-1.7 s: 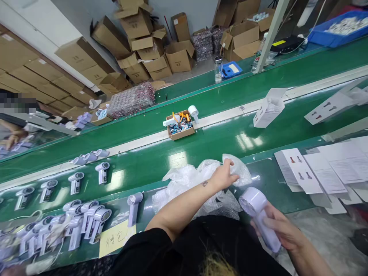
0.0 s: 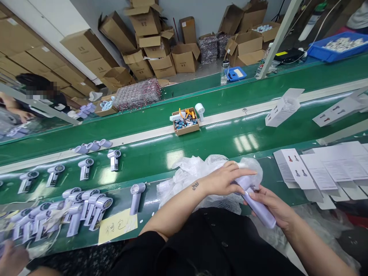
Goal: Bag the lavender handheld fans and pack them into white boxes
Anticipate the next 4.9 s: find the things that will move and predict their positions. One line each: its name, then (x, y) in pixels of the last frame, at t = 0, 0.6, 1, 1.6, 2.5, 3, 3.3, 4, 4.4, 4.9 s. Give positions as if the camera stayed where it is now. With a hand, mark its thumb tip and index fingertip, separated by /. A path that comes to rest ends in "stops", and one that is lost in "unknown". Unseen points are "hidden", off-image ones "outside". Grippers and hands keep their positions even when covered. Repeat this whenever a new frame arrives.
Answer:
lavender handheld fan: (255, 199) (253, 203) (256, 204) (253, 175) (233, 167) (216, 167) (230, 163) (255, 156) (241, 159) (233, 169)
clear bubble bag: (250, 172) (251, 187) (249, 196) (254, 172) (234, 167) (218, 168) (232, 164) (257, 157) (243, 159) (234, 169)
white product box: (298, 168) (298, 168) (298, 168) (298, 168) (280, 166) (265, 148) (258, 154) (253, 167) (249, 184) (248, 196)
left hand: (247, 193)/(252, 177) (255, 206)/(255, 204) (248, 190)/(249, 190) (256, 175)/(259, 177) (220, 152)/(219, 156) (203, 157)/(202, 155) (213, 150)/(212, 152) (237, 143)/(234, 144) (228, 150)/(226, 151) (222, 157)/(219, 158)
right hand: (249, 193)/(247, 188) (247, 188)/(242, 190) (253, 191)/(246, 196) (248, 188)/(255, 161) (280, 183)/(272, 179) (270, 152)/(259, 145) (263, 164)/(265, 169) (257, 165)/(259, 152) (256, 168)/(250, 158) (247, 187)/(240, 167)

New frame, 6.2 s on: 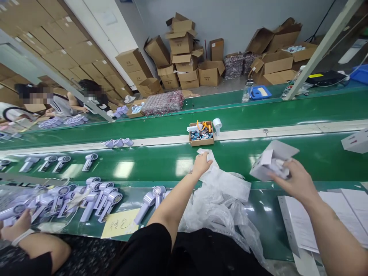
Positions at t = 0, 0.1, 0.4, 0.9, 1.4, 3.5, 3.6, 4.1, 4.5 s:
lavender handheld fan: (278, 166) (264, 147) (260, 141) hidden hidden hidden hidden hidden hidden
clear bubble bag: (278, 166) (264, 147) (260, 141) hidden hidden hidden hidden hidden hidden
white product box: (270, 163) (260, 145) (255, 140) (296, 146) stops
lavender handheld fan: (145, 206) (145, 206) (145, 206) (145, 206) (145, 206) (146, 207) (147, 204) (221, 232) outside
pile of bubble bags: (219, 199) (219, 199) (220, 196) (210, 198) (204, 204) (197, 212) stops
left hand: (213, 160)/(212, 154) (212, 165)/(209, 156) (204, 173)/(206, 169) (189, 196)/(191, 193) (188, 223)/(190, 218) (149, 215)/(142, 210) (148, 215)/(143, 213) (217, 257)/(214, 244) (253, 240)/(253, 240)
right hand: (271, 172)/(276, 167) (260, 153)/(264, 147) (256, 149)/(262, 141) (235, 184)/(237, 177) (208, 222)/(206, 210) (244, 238)/(247, 225) (245, 237)/(253, 222) (244, 265)/(238, 244) outside

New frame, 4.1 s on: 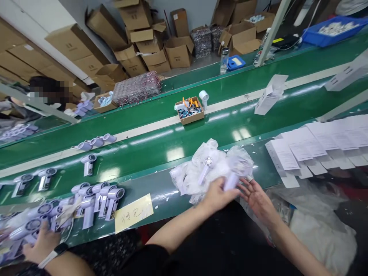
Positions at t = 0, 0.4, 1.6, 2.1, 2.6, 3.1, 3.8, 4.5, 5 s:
lavender handheld fan: (234, 173) (313, 190) (276, 195) (255, 173) (277, 188) (277, 205) (259, 217) (268, 215) (285, 215)
clear bubble bag: hidden (239, 160) (234, 171) (224, 175) (217, 170) (234, 173) (238, 172) (249, 169) (269, 179)
left hand: (235, 191)/(229, 186) (255, 178)/(254, 179) (220, 148)/(222, 153) (238, 192)/(237, 185) (212, 159)/(212, 166) (229, 171)/(228, 170) (235, 176)/(238, 174) (239, 195)/(248, 192) (273, 212)/(275, 207)
right hand: (256, 188)/(247, 180) (305, 187)/(303, 183) (281, 192)/(262, 182) (258, 169)/(250, 167) (279, 182)/(266, 168) (274, 199)/(262, 184) (259, 214)/(248, 185) (263, 204)/(261, 193) (282, 197)/(284, 200)

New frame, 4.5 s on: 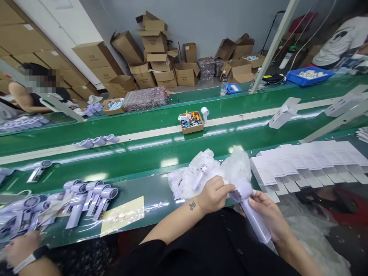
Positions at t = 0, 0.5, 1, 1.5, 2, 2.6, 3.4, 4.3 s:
lavender handheld fan: (251, 209) (266, 214) (272, 202) (237, 169) (250, 153) (264, 159) (251, 161) hidden
clear bubble bag: (237, 170) (255, 183) (268, 201) (241, 170) (252, 153) (264, 158) (251, 161) hidden
white product box: (263, 171) (263, 171) (263, 171) (264, 165) (265, 153) (267, 165) (259, 149) (244, 119)
left hand: (229, 192)/(236, 189) (256, 210)/(259, 207) (278, 214)/(274, 192) (232, 159)/(230, 162) (239, 147)/(232, 146) (260, 163)/(258, 158) (248, 169)/(250, 164) (202, 185)/(197, 182)
right hand: (248, 200)/(247, 193) (264, 198)/(267, 202) (288, 203)/(282, 208) (264, 185)/(259, 188) (254, 164)/(251, 157) (252, 175)/(254, 162) (251, 171)/(253, 161) (236, 164)/(236, 160)

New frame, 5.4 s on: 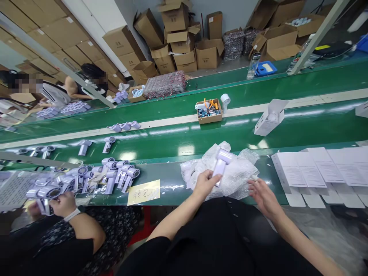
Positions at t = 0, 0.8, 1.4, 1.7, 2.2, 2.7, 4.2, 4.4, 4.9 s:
lavender handheld fan: (221, 165) (260, 199) (259, 196) (255, 194) (259, 189) (264, 177) (263, 162) (271, 173) (291, 129)
clear bubble bag: (241, 172) (248, 166) (245, 159) (239, 161) (252, 161) (266, 183) (260, 162) (267, 173) (289, 131)
white product box: (289, 170) (289, 170) (289, 170) (289, 170) (289, 170) (289, 170) (264, 167) (260, 164) (280, 127)
left hand: (222, 176)/(219, 180) (245, 177)/(244, 177) (238, 181)/(243, 180) (237, 182)/(243, 179) (245, 185)/(247, 183) (263, 189)/(259, 170) (258, 165)/(254, 158) (270, 176)/(271, 164) (208, 156)/(208, 155)
right hand: (253, 182)/(250, 178) (264, 198)/(254, 188) (254, 189)/(249, 182) (252, 185)/(249, 175) (256, 180)/(261, 181) (276, 187)/(274, 191) (259, 176)/(259, 158) (261, 178)/(266, 160) (287, 137)/(288, 123)

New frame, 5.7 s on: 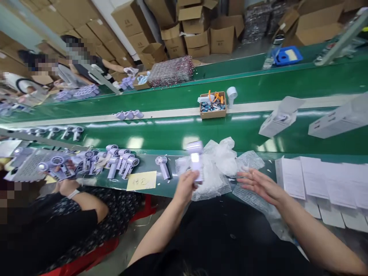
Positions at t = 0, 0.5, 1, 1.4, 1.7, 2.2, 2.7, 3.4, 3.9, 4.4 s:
lavender handheld fan: (195, 159) (300, 216) (266, 231) (253, 233) (255, 237) (255, 234) (265, 236) (245, 195) (215, 174) (246, 198)
clear bubble bag: (256, 199) (259, 197) (257, 192) (242, 192) (246, 190) (250, 190) (259, 214) (246, 196) (216, 175) (246, 195)
white product box: (292, 178) (292, 178) (292, 178) (292, 178) (292, 178) (292, 178) (292, 178) (279, 180) (258, 186) (254, 199)
left hand: (198, 171)/(199, 179) (243, 188)/(241, 190) (248, 192)/(252, 195) (237, 194)/(239, 196) (238, 193)/(241, 194) (241, 193)/(243, 193) (261, 210)/(263, 211) (244, 190)/(241, 189) (198, 161)/(199, 160) (234, 183)/(232, 179)
right hand: (251, 173)/(244, 170) (303, 214)/(294, 203) (265, 222)/(264, 204) (253, 221)/(249, 209) (257, 227)/(256, 215) (254, 220)/(252, 210) (262, 217)/(266, 221) (268, 210)/(265, 199) (269, 189)/(261, 183) (251, 209)/(257, 190)

